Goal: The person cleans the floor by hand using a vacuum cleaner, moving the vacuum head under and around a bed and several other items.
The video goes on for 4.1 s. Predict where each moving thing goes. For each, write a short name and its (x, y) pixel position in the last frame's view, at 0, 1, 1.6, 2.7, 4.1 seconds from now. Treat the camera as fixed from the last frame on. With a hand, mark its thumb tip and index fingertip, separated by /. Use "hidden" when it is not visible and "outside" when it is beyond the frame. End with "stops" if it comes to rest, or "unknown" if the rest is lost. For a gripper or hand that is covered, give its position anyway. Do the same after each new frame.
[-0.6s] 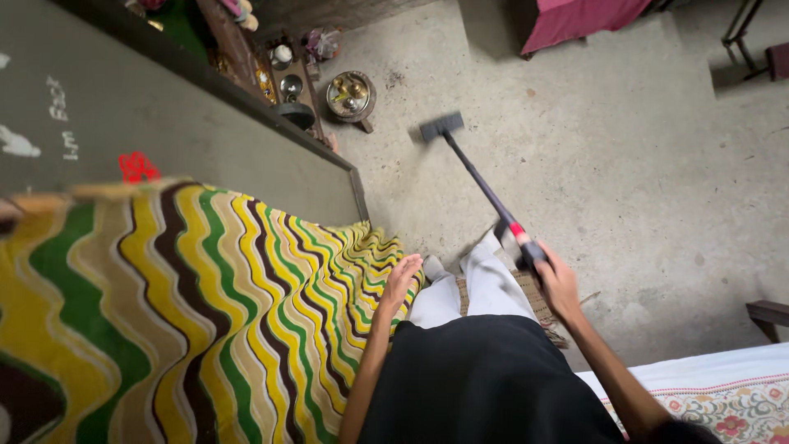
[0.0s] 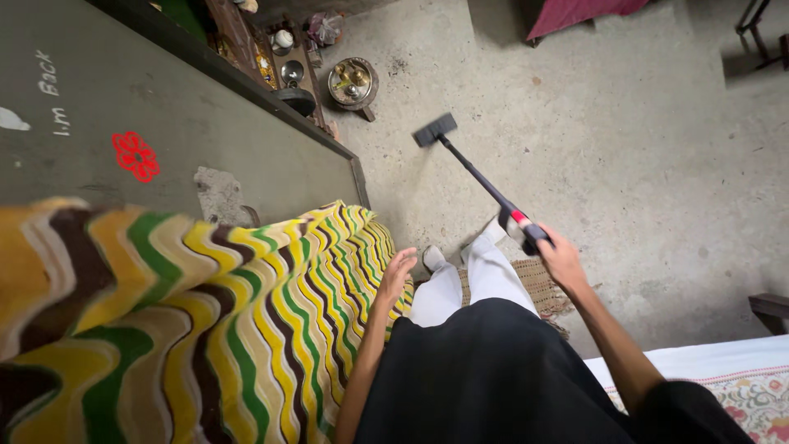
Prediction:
dark grey stick vacuum cleaner: (493, 195) (450, 188) (528, 263) (570, 259) (619, 166)
left hand: (412, 259)/(414, 250) (404, 268)/(409, 262) (416, 261)/(421, 255) (475, 288)/(476, 280) (505, 162)/(506, 165)
right hand: (539, 238)/(536, 225) (497, 225)/(491, 213) (599, 339)/(593, 317) (647, 319)/(640, 297) (651, 244)/(648, 232)

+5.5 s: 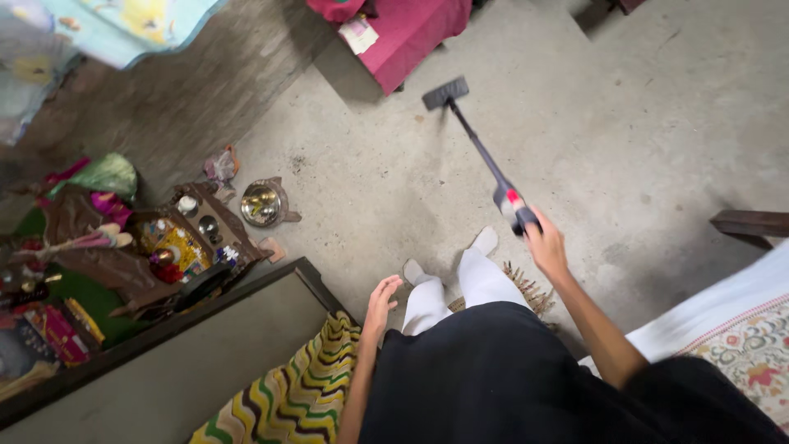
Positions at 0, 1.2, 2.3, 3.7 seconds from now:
dark grey stick vacuum cleaner: (491, 165) (522, 112) (560, 125) (595, 117)
left hand: (392, 284)/(398, 276) (395, 279)/(400, 271) (400, 253)/(404, 247) (418, 222)/(424, 219)
right hand: (528, 223)/(529, 210) (548, 160)/(553, 144) (577, 187)/(583, 167) (589, 191)/(599, 176)

